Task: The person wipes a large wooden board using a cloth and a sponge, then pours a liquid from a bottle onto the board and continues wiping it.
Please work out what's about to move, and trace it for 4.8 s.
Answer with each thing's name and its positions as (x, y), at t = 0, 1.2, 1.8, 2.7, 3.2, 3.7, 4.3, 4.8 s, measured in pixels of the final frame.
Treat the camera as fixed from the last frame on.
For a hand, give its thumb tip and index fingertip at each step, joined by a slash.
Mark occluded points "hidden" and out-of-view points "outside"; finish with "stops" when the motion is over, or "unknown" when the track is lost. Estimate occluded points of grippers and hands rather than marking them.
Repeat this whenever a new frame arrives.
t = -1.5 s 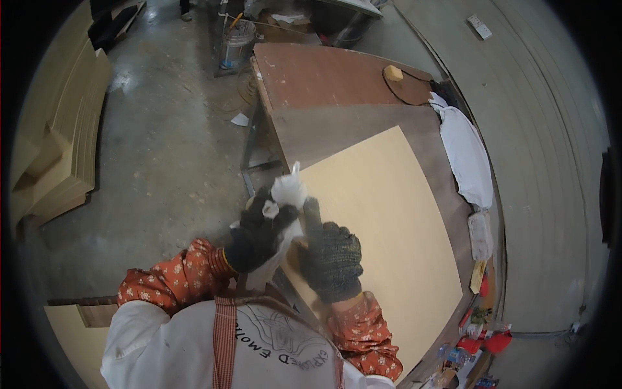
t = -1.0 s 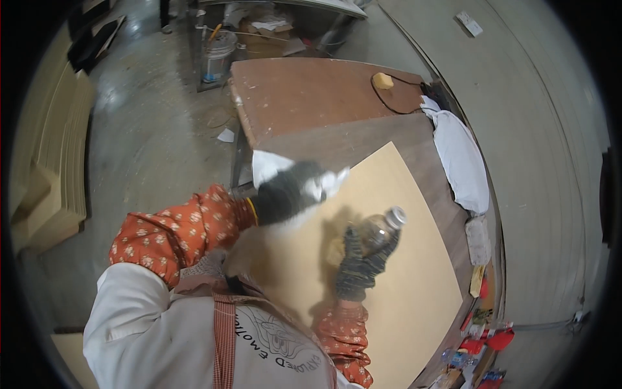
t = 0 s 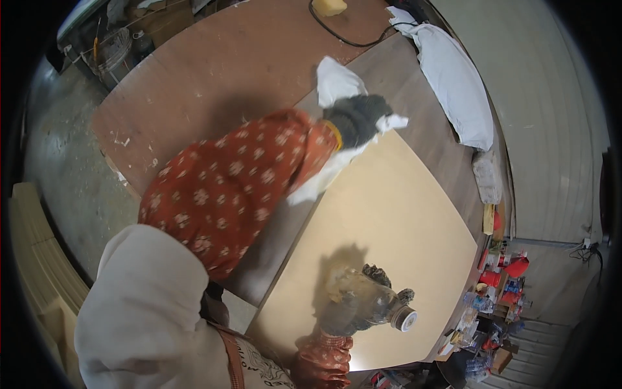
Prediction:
white wiping cloth: (345, 112) (278, 198) (262, 289) (247, 339) (243, 364) outside (255, 315) (253, 329)
clear bottle with white cap: (373, 301) (376, 275) (354, 382) outside outside (255, 380) outside outside
left hand: (395, 128)/(396, 125) (332, 227)/(350, 221) (286, 277)/(320, 282) (257, 337)/(272, 343) (245, 364)/(252, 350) outside/(266, 385) (222, 326)/(252, 335) (234, 343)/(257, 351)
right hand: (369, 315)/(373, 295) (358, 269)/(399, 269) (348, 376)/(377, 377) outside outside (242, 381)/(274, 375) outside outside

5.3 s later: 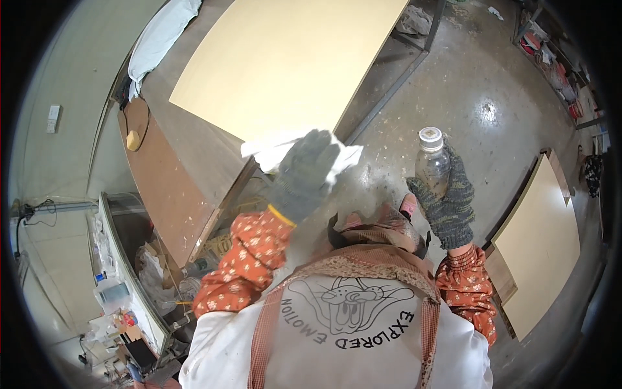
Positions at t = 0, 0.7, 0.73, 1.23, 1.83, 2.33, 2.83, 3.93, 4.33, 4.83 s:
white wiping cloth: (292, 156) (305, 116) (305, 122) (333, 55) (380, 19) (409, 19) (392, 39) (342, 294) (312, 171) (329, 134)
clear bottle with white cap: (432, 163) (486, 156) (492, 157) (537, 134) (541, 144) (533, 164) (547, 77) outside outside outside
left hand: (328, 174)/(337, 148) (341, 146)/(352, 128) (335, 155)/(346, 136) (364, 84)/(374, 72) (417, 46)/(420, 34) (434, 40)/(449, 24) (441, 60)/(437, 44) (342, 293)/(332, 294) (320, 185)/(291, 174) (331, 114)/(306, 108)
right hand: (411, 177)/(442, 138) (455, 170)/(485, 143) (460, 171)/(490, 146) (511, 147)/(532, 129) (516, 150)/(540, 139) (506, 162)/(535, 156) (526, 89)/(538, 60) outside outside outside

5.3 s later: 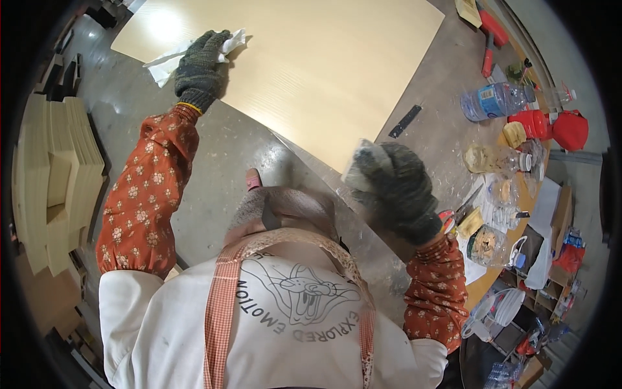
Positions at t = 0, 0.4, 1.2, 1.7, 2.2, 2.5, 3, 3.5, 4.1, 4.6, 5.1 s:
white wiping cloth: (192, 56) (189, 60) (197, 57) (189, 59) (190, 57) (194, 54) (198, 53) (168, 83) (206, 187) (216, 203) (219, 145)
grey sanding block: (363, 165) (327, 155) (313, 141) (336, 148) (355, 163) (343, 164) (397, 164) (384, 157) (214, 59) (199, 29) (217, 35)
left hand: (225, 55)/(226, 32) (223, 56)/(222, 34) (232, 60)/(229, 34) (225, 57)/(226, 35) (224, 55)/(223, 34) (227, 54)/(227, 34) (229, 53)/(230, 33) (193, 73)/(191, 53) (201, 184)/(195, 180) (211, 200)/(206, 196) (214, 140)/(217, 138)
right hand: (362, 187)/(359, 157) (323, 166)/(320, 149) (316, 162)/(308, 141) (332, 171)/(329, 154) (343, 175)/(336, 156) (337, 180)/(333, 160) (377, 175)/(390, 155) (390, 168)/(391, 157) (251, 74)/(232, 62) (235, 44)/(222, 29) (258, 53)/(243, 33)

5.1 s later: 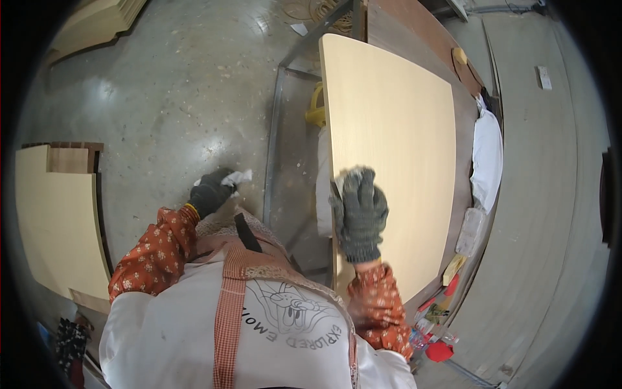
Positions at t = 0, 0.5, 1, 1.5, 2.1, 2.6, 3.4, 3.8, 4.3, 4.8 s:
white wiping cloth: (231, 185) (227, 185) (221, 183) (325, 48) (334, 233) (326, 242) (325, 309) (320, 256) (270, 47) (154, 118)
grey sanding block: (350, 184) (351, 164) (334, 61) (354, 321) (366, 357) (350, 357) (331, 361) stops
yellow sponge block: (333, 364) (333, 364) (333, 364) (333, 364) (333, 364) (333, 364) (343, 370) (355, 347) (345, 295) (337, 257)
left hand: (233, 179)/(235, 175) (235, 192)/(236, 180) (219, 190)/(217, 178) (356, 70)/(362, 52) (322, 272)/(342, 266) (322, 258)/(334, 246) (307, 341)/(319, 342) (313, 285)/(322, 283) (277, 52)/(285, 44) (148, 124)/(152, 114)
right hand: (340, 196)/(352, 171) (343, 185)/(356, 161) (331, 79)/(335, 56) (327, 316)/(345, 312) (357, 351)/(367, 349) (337, 344)/(344, 346) (343, 365)/(346, 371) (355, 360)/(358, 343) (343, 306)/(353, 284) (338, 265)/(342, 245)

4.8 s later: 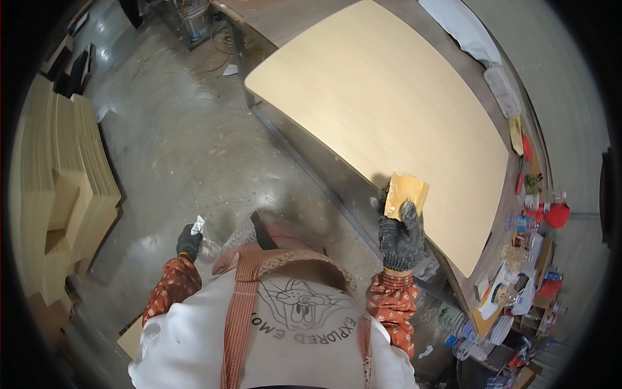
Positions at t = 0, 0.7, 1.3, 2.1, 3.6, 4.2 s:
white wiping cloth: (198, 228) (201, 254) (206, 235) (208, 217) (368, 147) (298, 104)
yellow sponge block: (405, 197) (263, 106) (375, 199) (405, 215) (451, 296) (498, 294)
left hand: (198, 235)/(194, 226) (205, 261)/(201, 255) (208, 232)/(206, 236) (209, 224)/(208, 216) (375, 164)/(392, 155) (308, 97)/(313, 75)
right hand: (410, 204)/(403, 184) (273, 119)/(273, 94) (373, 209)/(387, 193) (392, 208)/(406, 203) (434, 291)/(442, 295) (495, 289)/(497, 295)

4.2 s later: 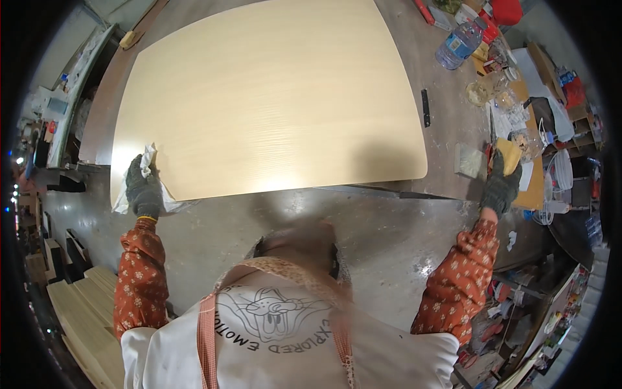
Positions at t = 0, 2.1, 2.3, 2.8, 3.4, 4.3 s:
white wiping cloth: (148, 180) (147, 182) (145, 182) (146, 184) (145, 185) (233, 154)
grey sanding block: (468, 160) (212, 178) (223, 178) (219, 182) (324, 139) (458, 139)
yellow sponge block: (507, 156) (498, 131) stops
left hand: (148, 170)/(139, 155) (158, 167)/(144, 156) (158, 165)/(146, 155) (158, 166)/(144, 156) (154, 163)/(146, 159) (293, 166)/(282, 148)
right hand: (501, 152)/(513, 155) (248, 184)/(224, 174) (250, 187)/(229, 171) (247, 199)/(226, 176) (338, 165)/(316, 143) (454, 143)/(469, 130)

